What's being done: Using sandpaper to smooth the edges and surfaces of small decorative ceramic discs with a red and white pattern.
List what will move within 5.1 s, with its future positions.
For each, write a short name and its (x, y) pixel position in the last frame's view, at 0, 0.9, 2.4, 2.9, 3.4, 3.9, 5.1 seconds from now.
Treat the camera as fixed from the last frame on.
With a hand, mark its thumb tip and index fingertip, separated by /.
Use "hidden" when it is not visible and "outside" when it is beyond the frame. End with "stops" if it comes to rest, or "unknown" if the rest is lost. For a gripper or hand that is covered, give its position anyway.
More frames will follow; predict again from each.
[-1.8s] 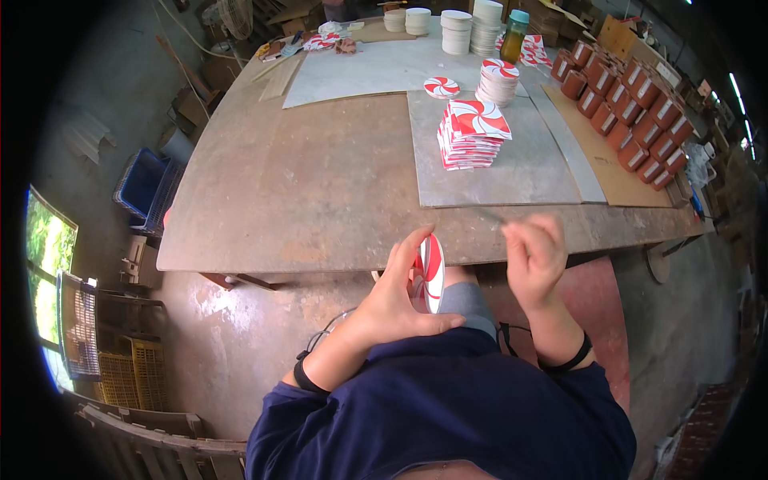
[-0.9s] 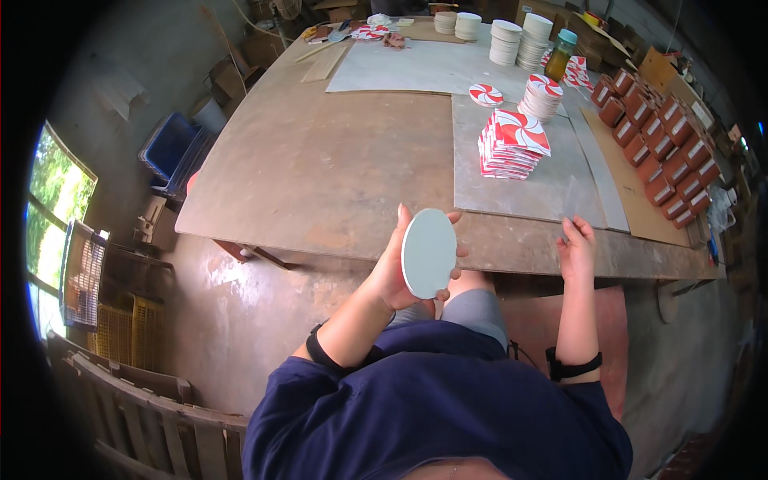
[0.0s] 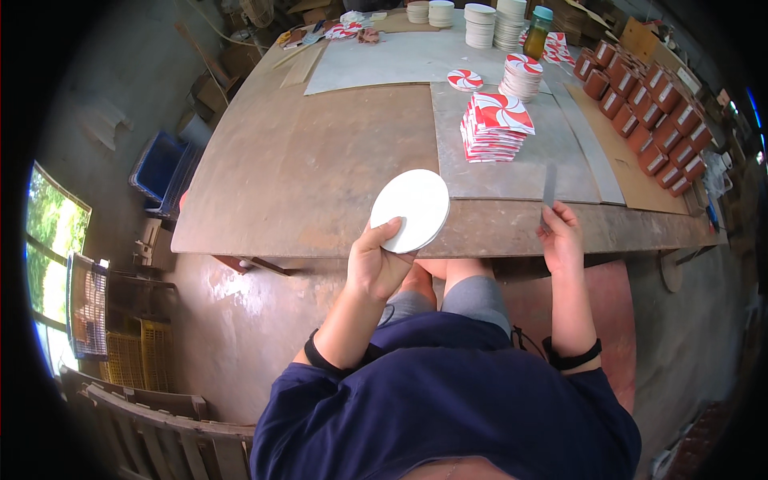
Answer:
red and white swirl ceramic disc: (409, 211) (410, 202) (289, 221) (275, 223) (287, 219) (405, 240) (406, 243)
thin grey metal blade: (550, 188) (533, 191) (562, 183) stops
left hand: (394, 221)/(397, 196) (390, 216)/(401, 202) (282, 234)/(278, 225) (270, 239)/(265, 228) (288, 241)/(279, 228) (364, 238)/(362, 217) (392, 235)/(389, 230)
right hand: (545, 209)/(549, 204) (525, 209)/(529, 206) (376, 257)/(374, 230) (417, 262)/(412, 259) (419, 268)/(402, 264) (427, 243)/(413, 230) (426, 250)/(414, 239)

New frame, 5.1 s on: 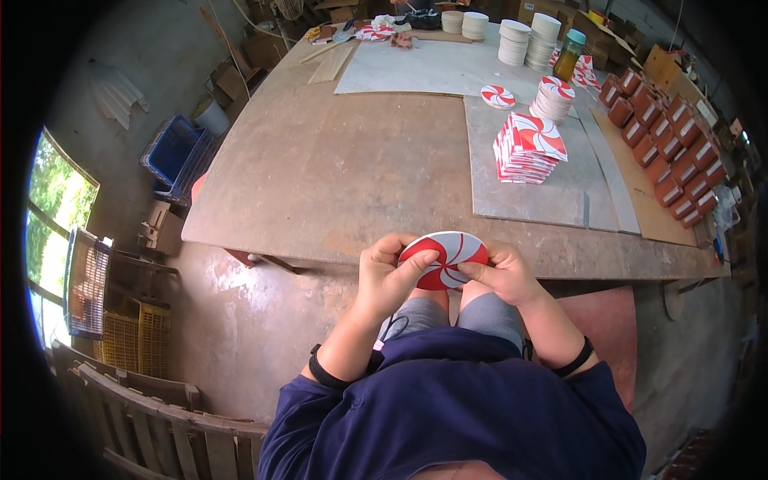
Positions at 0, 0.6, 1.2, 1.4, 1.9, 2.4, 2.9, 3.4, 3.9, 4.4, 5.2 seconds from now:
red and white swirl ceramic disc: (445, 260) (410, 239) (399, 232) (401, 235) (385, 242) (383, 242) (379, 242) (386, 238) (374, 244) (390, 241) (354, 207)
left hand: (433, 252)/(429, 246) (392, 233)/(397, 226) (383, 232)/(389, 223) (383, 235)/(390, 225) (374, 237)/(383, 224) (374, 237)/(379, 224) (373, 238)/(375, 223) (374, 236)/(378, 221) (368, 239)/(367, 215) (380, 242)/(381, 220) (338, 195)/(345, 188)
right hand: (463, 269)/(452, 257) (482, 236)/(479, 232) (497, 243)/(502, 254) (495, 243)/(498, 245) (492, 243)/(490, 240) (484, 245)/(489, 240) (488, 243)/(490, 237) (486, 242)/(487, 237) (484, 241)/(486, 236) (490, 243)/(491, 239) (468, 175)/(466, 170)

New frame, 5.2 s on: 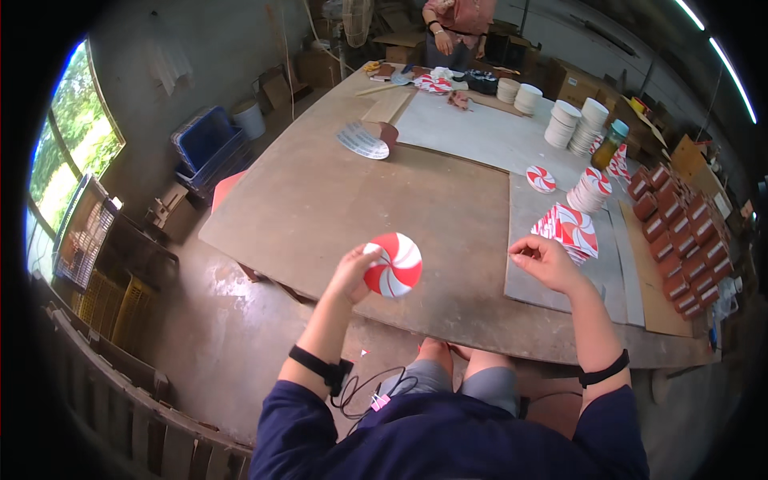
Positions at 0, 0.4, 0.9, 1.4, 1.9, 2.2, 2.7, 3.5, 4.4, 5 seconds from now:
red and white swirl ceramic disc: (391, 265) (377, 271) (383, 280) (381, 272) (380, 244) (435, 266) (498, 340) (523, 387) (612, 342) (611, 366)
maroon sandpaper strip with printed back: (366, 140) (366, 140) (370, 141) (369, 141) (574, 332) (601, 359) (546, 362) (605, 401) (656, 411) (651, 419)
left hand: (379, 249)/(386, 244) (363, 266)/(362, 262) (374, 278)/(371, 274) (368, 270)/(364, 253) (364, 244)/(367, 230) (423, 254)/(437, 244) (492, 313)/(500, 322) (524, 369)/(528, 373) (618, 339)/(617, 326) (612, 363)/(598, 357)
right hand: (512, 262)/(509, 256) (436, 193)/(437, 192) (390, 176)/(397, 164) (438, 182)/(430, 179) (577, 331)/(566, 319) (576, 376)/(570, 370) (506, 394)/(501, 393) (576, 379)/(559, 364) (638, 398)/(642, 378) (587, 370)/(601, 357)

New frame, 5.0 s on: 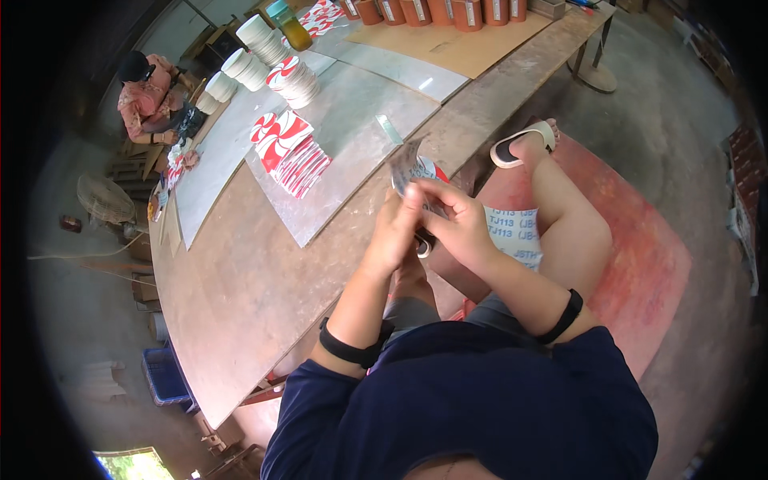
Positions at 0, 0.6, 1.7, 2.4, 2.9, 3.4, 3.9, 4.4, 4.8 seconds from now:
red and white swirl ceramic disc: (437, 175) (392, 172) (314, 178) (223, 218) (185, 239) (181, 226) (132, 336) (186, 316) (266, 276)
maroon sandpaper strip with printed back: (480, 222) (431, 191) (440, 197) (357, 175) (249, 248) (258, 222) (183, 312) (274, 280) (419, 247)
left hand: (412, 185)/(424, 180) (356, 179)/(387, 177) (336, 189)/(355, 184) (227, 214)/(245, 208) (170, 284)/(173, 266) (177, 277)/(180, 254) (164, 386)/(155, 364) (235, 295)/(244, 278) (341, 258)/(333, 233)
right hand: (417, 209)/(417, 181) (425, 203)/(422, 190) (412, 247)/(422, 248) (547, 181)/(547, 192) (621, 113)/(616, 123) (561, 144)/(557, 149) (328, 354)/(319, 344) (314, 329)/(261, 302) (373, 262)/(342, 222)

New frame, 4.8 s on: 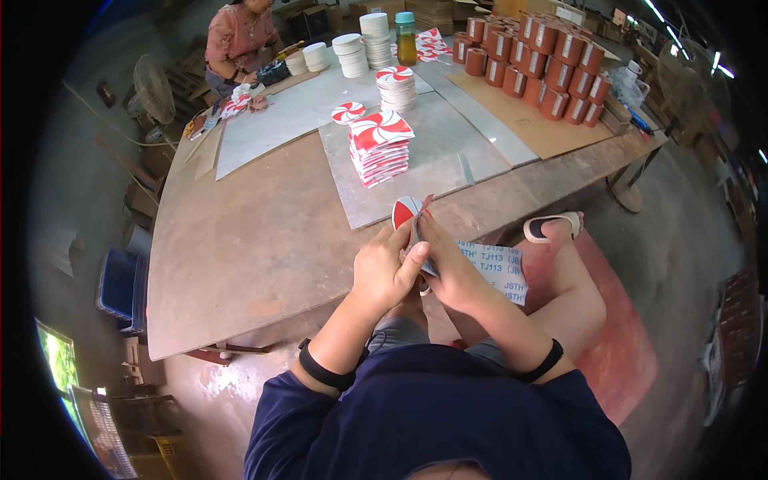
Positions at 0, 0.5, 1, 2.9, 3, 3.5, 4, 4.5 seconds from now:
red and white swirl ceramic disc: (404, 216) (378, 228) (373, 230) (409, 228) stops
maroon sandpaper strip with printed back: (480, 264) (518, 232) (522, 232) (429, 242) (431, 243) (453, 270) (430, 265) (403, 259)
left hand: (423, 244)/(410, 225) (348, 224)/(356, 219) (346, 235)/(339, 207) (384, 199)/(384, 191) (384, 202)/(382, 194) (435, 280)/(430, 233) (421, 245)/(417, 239) (390, 239)/(397, 240)
right hand: (427, 266)/(425, 219) (534, 228)/(528, 206) (548, 219)/(539, 200) (457, 254)/(481, 184) (458, 251)/(478, 184) (451, 265)/(444, 222) (445, 235)/(465, 207) (473, 179)/(484, 181)

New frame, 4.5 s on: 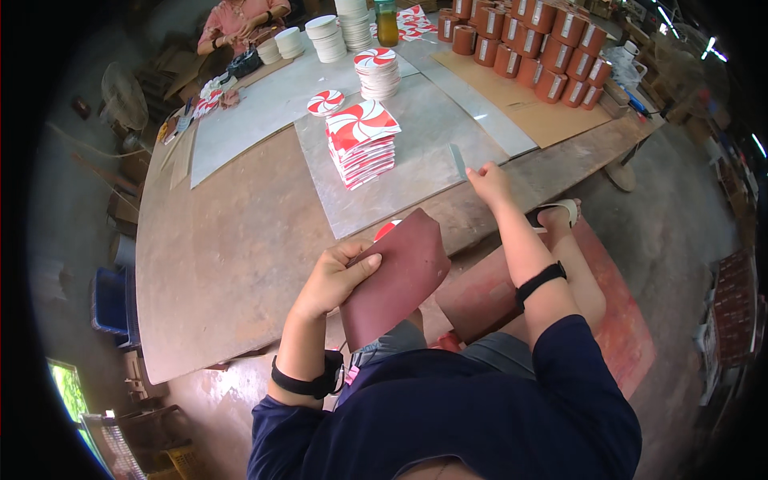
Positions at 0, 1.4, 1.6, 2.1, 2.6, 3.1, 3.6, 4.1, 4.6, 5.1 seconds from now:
thin grey metal blade: (458, 161) (389, 269) (391, 269) (401, 268) (398, 268) (400, 271) (485, 157) (478, 170) (463, 199) (463, 199)
maroon sandpaper strip with printed back: (396, 276) (364, 240) (367, 240) (379, 240) (377, 239) (379, 241) (397, 289) (392, 298) (381, 387) (402, 422)
left hand: (380, 256)/(387, 253) (390, 263)/(379, 260) (394, 264)/(382, 267) (400, 275)/(395, 278) (398, 272)/(391, 277) (398, 272)/(390, 276) (397, 274)/(380, 270) (395, 288)/(379, 278) (423, 362)/(417, 362) (428, 365)/(433, 392)
right hand: (466, 170)/(478, 171) (425, 288)/(416, 272) (430, 289)/(421, 273) (435, 282)/(430, 269) (432, 288)/(427, 276) (431, 286)/(426, 275) (477, 159)/(481, 149) (461, 161)/(471, 147) (420, 375)/(434, 351) (418, 394)/(438, 369)

